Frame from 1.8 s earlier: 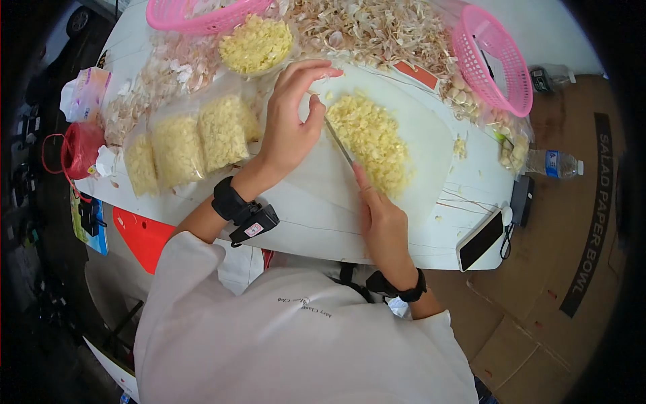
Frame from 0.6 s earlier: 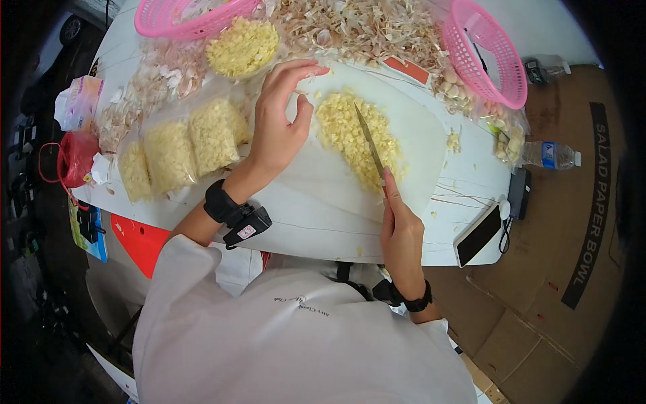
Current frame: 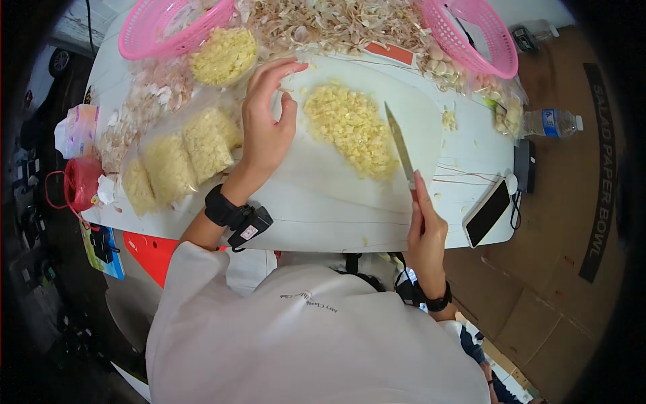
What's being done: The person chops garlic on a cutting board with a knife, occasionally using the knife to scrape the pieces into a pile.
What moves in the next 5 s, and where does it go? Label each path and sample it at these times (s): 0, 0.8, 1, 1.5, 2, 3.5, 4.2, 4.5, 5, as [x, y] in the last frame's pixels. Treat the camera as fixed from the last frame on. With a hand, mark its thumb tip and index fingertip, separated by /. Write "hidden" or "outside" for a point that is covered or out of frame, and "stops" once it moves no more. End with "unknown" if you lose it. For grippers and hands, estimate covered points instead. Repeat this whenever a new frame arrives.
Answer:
red-handled knife: [408, 169] [397, 173] [397, 172] [397, 171] [394, 171] [416, 131] [383, 102] [371, 111] [377, 85]
left hand: [282, 97]/[302, 65] [284, 97]/[306, 66] [285, 98]/[305, 67] [286, 100]/[303, 68] [279, 90]/[286, 62] [286, 103]/[308, 75] [282, 98]/[302, 70] [281, 98]/[299, 69] [276, 97]/[289, 63]
right hand: [416, 207]/[419, 172] [407, 212]/[411, 176] [406, 211]/[408, 176] [406, 217]/[410, 181] [399, 214]/[405, 178] [428, 163]/[429, 130] [404, 122]/[395, 89] [396, 127]/[381, 103] [403, 104]/[389, 78]

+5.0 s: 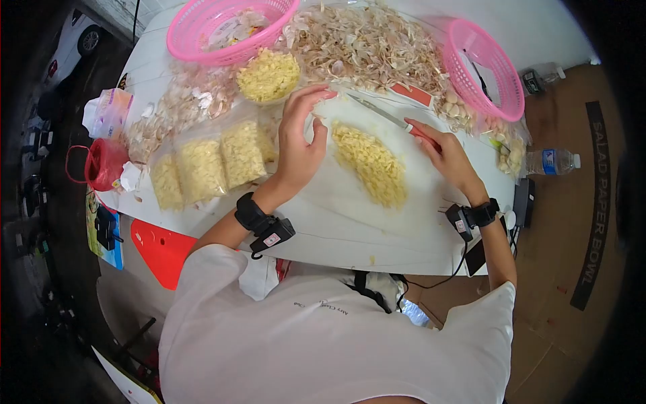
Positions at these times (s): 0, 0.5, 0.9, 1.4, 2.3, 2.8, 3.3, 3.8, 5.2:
red-handled knife: [399, 122] [396, 124] [416, 105] [409, 117] [381, 133] [377, 186] [354, 187] [365, 185] [353, 180]
left hand: [314, 123]/[331, 95] [312, 121]/[324, 89] [311, 119]/[320, 86] unknown
right hand: [419, 141]/[409, 117] [418, 142]/[406, 120] [427, 123]/[419, 99] [424, 130]/[419, 107] [403, 148]/[391, 126] [389, 214]/[389, 178] [363, 211]/[362, 178] [372, 213]/[374, 180] [354, 211]/[366, 173]

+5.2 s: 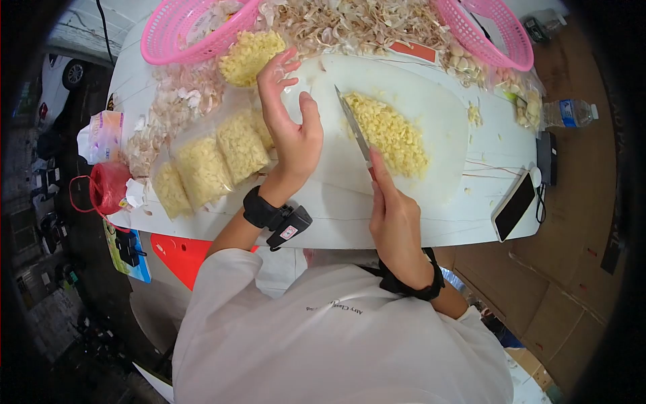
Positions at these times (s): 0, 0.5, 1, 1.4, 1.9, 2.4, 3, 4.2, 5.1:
red-handled knife: [365, 154] [402, 129] [413, 79] [398, 86] [412, 82] [416, 99] [404, 92] [378, 147] [392, 149]
left hand: [306, 94]/[285, 52] [306, 94]/[285, 52] [304, 94]/[293, 55] [317, 95]/[316, 56] [315, 96]/[316, 57] [315, 96]/[314, 58] [314, 96]/[312, 56] [319, 102]/[336, 63] [327, 107]/[358, 75]
right hand: [372, 187]/[379, 143] [428, 160]/[423, 140] [439, 92]/[431, 78] [430, 84]/[414, 77] [441, 87]/[428, 77] [451, 111]/[429, 92] [436, 98]/[416, 85] [401, 192]/[387, 148] [410, 193]/[400, 150]

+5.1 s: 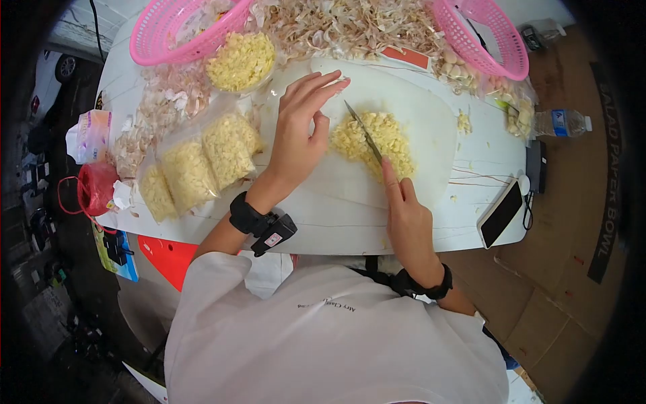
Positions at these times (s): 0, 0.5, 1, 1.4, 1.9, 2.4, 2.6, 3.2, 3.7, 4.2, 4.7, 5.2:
red-handled knife: [378, 157] [396, 154] [382, 152] [393, 152] [408, 151] [408, 150] [400, 152] [422, 153] [416, 153] [410, 147] [406, 149] [416, 160]
right hand: [395, 201]/[386, 158] [406, 199]/[406, 155] [401, 199]/[392, 157] [406, 200]/[399, 158] [416, 198]/[418, 155] [416, 197]/[416, 154] [411, 199]/[409, 157] [424, 199]/[431, 157] [423, 199]/[424, 161] [416, 192]/[419, 152] [416, 192]/[415, 154] [423, 207]/[426, 166]

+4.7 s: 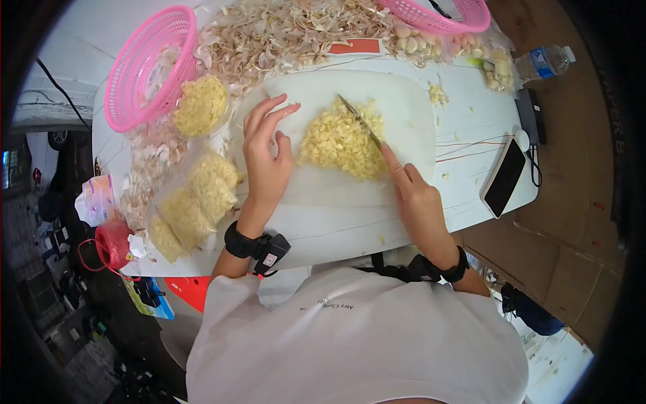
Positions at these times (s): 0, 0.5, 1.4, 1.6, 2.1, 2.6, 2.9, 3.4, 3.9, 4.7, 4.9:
red-handled knife: [376, 141] [388, 150] [400, 174] [399, 174] [401, 163] [388, 153] [390, 152] [384, 161] stops
right hand: [400, 182]/[385, 145] [411, 195]/[397, 155] [427, 217]/[412, 180] [426, 217]/[409, 180] [427, 209]/[411, 171] [415, 198]/[398, 157] [416, 193]/[401, 154] [411, 203]/[394, 166] [410, 202]/[397, 162] [406, 204]/[389, 165] [405, 203]/[392, 165]

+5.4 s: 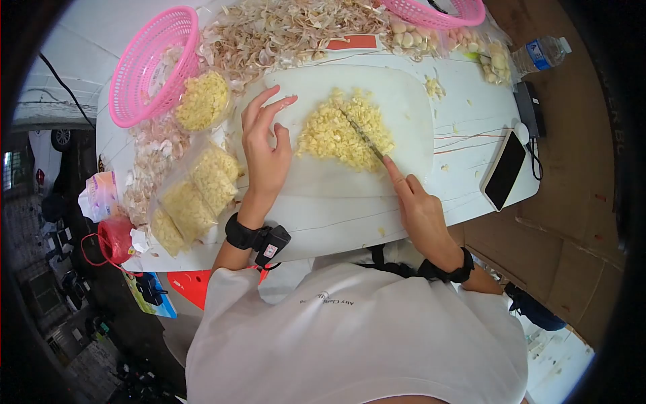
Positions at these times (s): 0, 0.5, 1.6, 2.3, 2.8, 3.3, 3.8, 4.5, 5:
red-handled knife: [378, 154] [380, 152] [378, 166] [378, 168] [365, 172] [382, 173] [393, 159] [405, 137] [387, 129]
right hand: [403, 195]/[388, 158] [404, 197]/[389, 156] [406, 202]/[387, 169] [402, 207]/[384, 172] [397, 205]/[373, 175] [412, 210]/[391, 179] [414, 201]/[401, 163] [424, 178]/[415, 138] [419, 174]/[399, 133]

